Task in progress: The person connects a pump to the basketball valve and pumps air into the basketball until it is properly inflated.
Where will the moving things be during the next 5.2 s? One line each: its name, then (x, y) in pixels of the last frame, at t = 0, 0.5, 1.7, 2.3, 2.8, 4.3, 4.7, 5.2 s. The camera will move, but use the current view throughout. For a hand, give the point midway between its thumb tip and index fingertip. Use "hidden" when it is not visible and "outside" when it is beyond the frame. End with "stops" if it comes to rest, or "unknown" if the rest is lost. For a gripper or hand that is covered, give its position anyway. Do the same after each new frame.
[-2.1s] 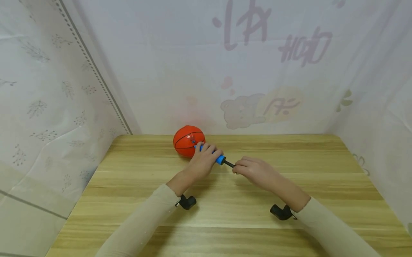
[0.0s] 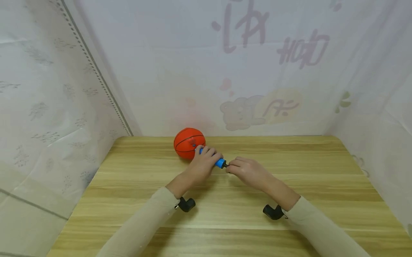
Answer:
right hand: (225, 172) (238, 180) (225, 172) (246, 182) (237, 176) (244, 179) (231, 170) (235, 174)

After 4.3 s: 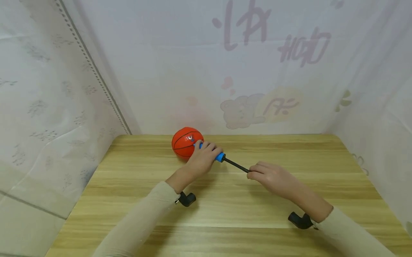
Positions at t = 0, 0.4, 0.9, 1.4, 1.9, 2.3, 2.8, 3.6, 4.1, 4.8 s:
right hand: (244, 178) (232, 169) (235, 174) (251, 181) (233, 172) (226, 169) (246, 181) (226, 169) (236, 176) (236, 175)

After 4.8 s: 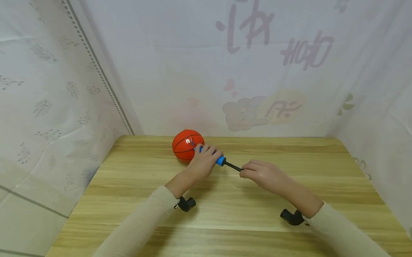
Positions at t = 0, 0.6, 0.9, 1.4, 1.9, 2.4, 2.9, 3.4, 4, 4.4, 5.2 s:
right hand: (238, 176) (227, 173) (238, 180) (244, 182) (228, 171) (235, 176) (247, 181) (227, 170) (239, 178) (244, 180) (225, 170)

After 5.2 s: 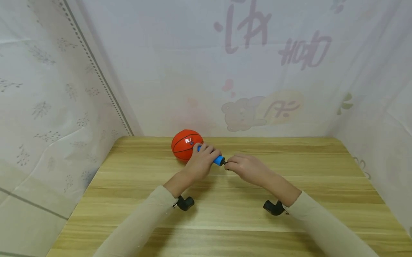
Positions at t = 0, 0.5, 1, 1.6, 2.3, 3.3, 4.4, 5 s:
right hand: (224, 170) (241, 181) (237, 179) (225, 173) (242, 183) (226, 173) (226, 173) (234, 176)

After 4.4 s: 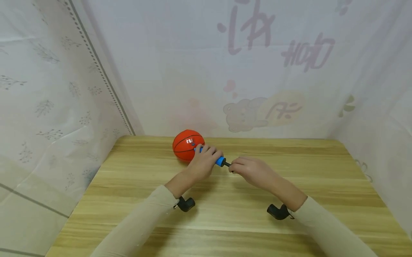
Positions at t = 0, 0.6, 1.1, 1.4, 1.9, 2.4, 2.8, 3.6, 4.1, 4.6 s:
right hand: (227, 173) (235, 177) (244, 178) (230, 173) (224, 172) (244, 181) (239, 179) (230, 176) (247, 183) (228, 174)

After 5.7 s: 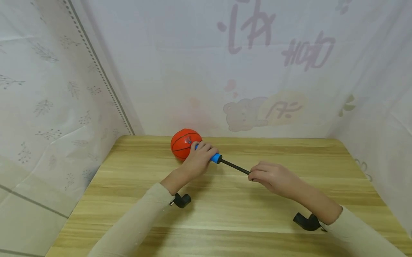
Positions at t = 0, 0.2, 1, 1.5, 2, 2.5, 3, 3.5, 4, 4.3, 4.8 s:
right hand: (246, 181) (239, 179) (229, 174) (246, 183) (230, 172) (230, 173) (248, 180) (228, 171) (230, 175) (244, 180) (237, 177)

